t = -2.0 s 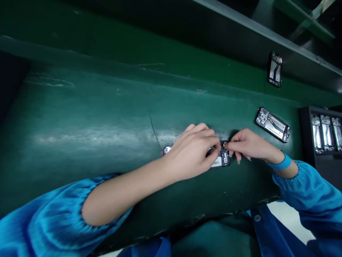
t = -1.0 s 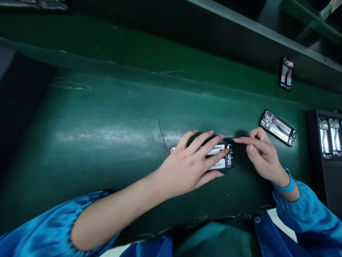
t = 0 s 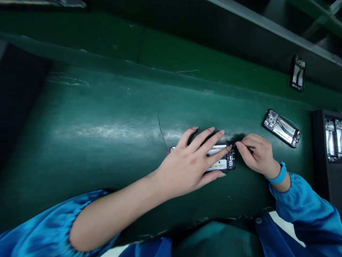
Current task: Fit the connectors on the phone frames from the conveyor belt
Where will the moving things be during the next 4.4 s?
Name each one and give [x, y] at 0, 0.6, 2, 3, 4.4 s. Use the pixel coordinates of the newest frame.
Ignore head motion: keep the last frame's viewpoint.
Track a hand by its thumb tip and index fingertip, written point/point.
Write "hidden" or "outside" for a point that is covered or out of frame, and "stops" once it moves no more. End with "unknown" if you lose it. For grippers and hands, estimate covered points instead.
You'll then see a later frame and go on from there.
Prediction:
black phone frame with silver plate: [203, 158] [204, 158] [202, 164] [203, 165] [206, 161]
thin black pick tool: [247, 146] [244, 139] [238, 138] [238, 138] hidden
left hand: [224, 171]/[230, 148] [224, 170]/[227, 148] [190, 143]/[194, 148] [192, 146]/[195, 148] [217, 139]/[217, 142]
right hand: [238, 145]/[239, 152] [236, 139]/[240, 152] [229, 150]/[236, 159] [230, 149]/[236, 159] [249, 133]/[236, 131]

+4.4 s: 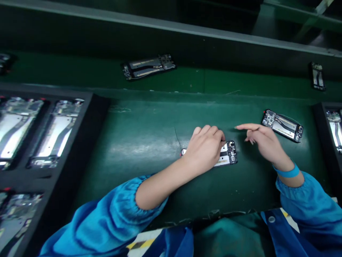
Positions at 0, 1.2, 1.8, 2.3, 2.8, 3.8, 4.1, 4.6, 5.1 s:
black phone frame with silver plate: [209, 155] [219, 150] [236, 79] [247, 70] stops
black phone frame with silver plate: [149, 67] [149, 67] [149, 67] [180, 100] [213, 155] [208, 160] stops
left hand: [221, 140]/[222, 143] [222, 140]/[226, 142] [168, 80]/[141, 56] [189, 116]/[160, 87] [220, 150]/[219, 134] [229, 151]/[226, 155] [228, 153]/[225, 157] [227, 146]/[227, 150] [229, 150]/[229, 145]
right hand: [248, 131]/[236, 131] [232, 137]/[237, 149] [244, 87]/[246, 92] [236, 108]/[231, 112] [238, 139]/[247, 145] [233, 154]/[241, 162] [236, 151]/[240, 161] [235, 151]/[240, 160] [242, 142]/[239, 152]

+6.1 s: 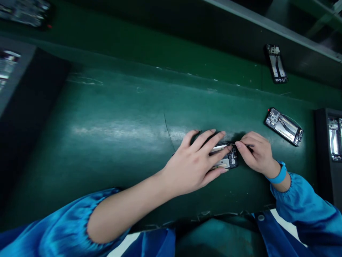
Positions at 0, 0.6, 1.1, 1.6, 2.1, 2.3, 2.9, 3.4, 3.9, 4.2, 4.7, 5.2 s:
black phone frame with silver plate: [207, 158] [206, 160] [207, 159] [205, 162] [204, 163] [200, 164] [202, 165] [203, 165] [205, 165] [205, 166] [210, 163] [227, 158]
thin black pick tool: [246, 145] [242, 135] [241, 136] [236, 137] [236, 139] [236, 140] [236, 140] [235, 140] [236, 140] [236, 139] [248, 132] hidden
left hand: [225, 168]/[230, 148] [226, 168]/[231, 148] [225, 166]/[228, 148] [226, 167]/[226, 151] [201, 149]/[203, 142] [185, 145]/[190, 150] [197, 145]/[198, 150] [196, 148]/[196, 153] [198, 146]/[198, 151] [219, 138]/[220, 147] [218, 143]/[216, 145] [227, 140]/[235, 140]
right hand: [237, 145]/[238, 150] [235, 132]/[240, 145] [235, 132]/[239, 145] [230, 146]/[238, 155] [231, 151]/[237, 162] [230, 152]/[237, 162] [230, 151]/[237, 161] [231, 151]/[236, 160] [230, 151]/[236, 160] [231, 149]/[235, 160] [239, 136]/[232, 145] [232, 138]/[235, 149]

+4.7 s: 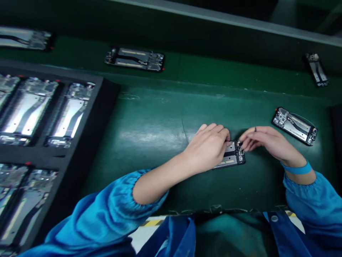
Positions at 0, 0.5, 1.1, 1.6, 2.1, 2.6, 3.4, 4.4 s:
black phone frame with silver plate: [217, 156] [228, 149] [243, 71] [251, 50] stops
black phone frame with silver plate: [135, 59] [135, 59] [149, 62] [174, 71] [206, 149] [212, 149] [211, 152] [212, 156]
left hand: [227, 142]/[226, 144] [234, 138]/[242, 138] [139, 50]/[119, 44] [158, 68]/[149, 76] [220, 143]/[222, 123] [228, 137]/[225, 139] [231, 144]/[227, 149] [230, 139]/[228, 143]
right hand: [246, 135]/[240, 143] [239, 136]/[242, 146] [246, 89]/[252, 94] [245, 95]/[242, 90] unknown

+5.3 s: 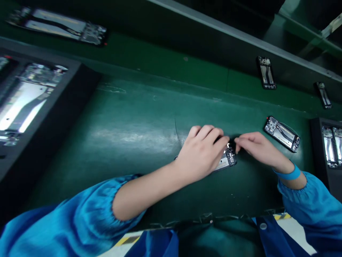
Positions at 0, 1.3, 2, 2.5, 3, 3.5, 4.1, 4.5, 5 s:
thin black pick tool: hidden [241, 147] [235, 140] stops
left hand: [225, 150]/[227, 142] [223, 172]/[228, 149] [223, 171]/[226, 154] [199, 149]/[201, 148] [191, 147]/[194, 153] [189, 146]/[193, 154] [188, 146]/[194, 154] [196, 145]/[200, 154] [221, 140]/[221, 146]
right hand: [234, 141]/[238, 153] [233, 146]/[233, 154] [229, 150]/[235, 160] [230, 150]/[234, 161] [229, 152]/[234, 162] [229, 152]/[234, 162] [229, 152]/[234, 161] stops

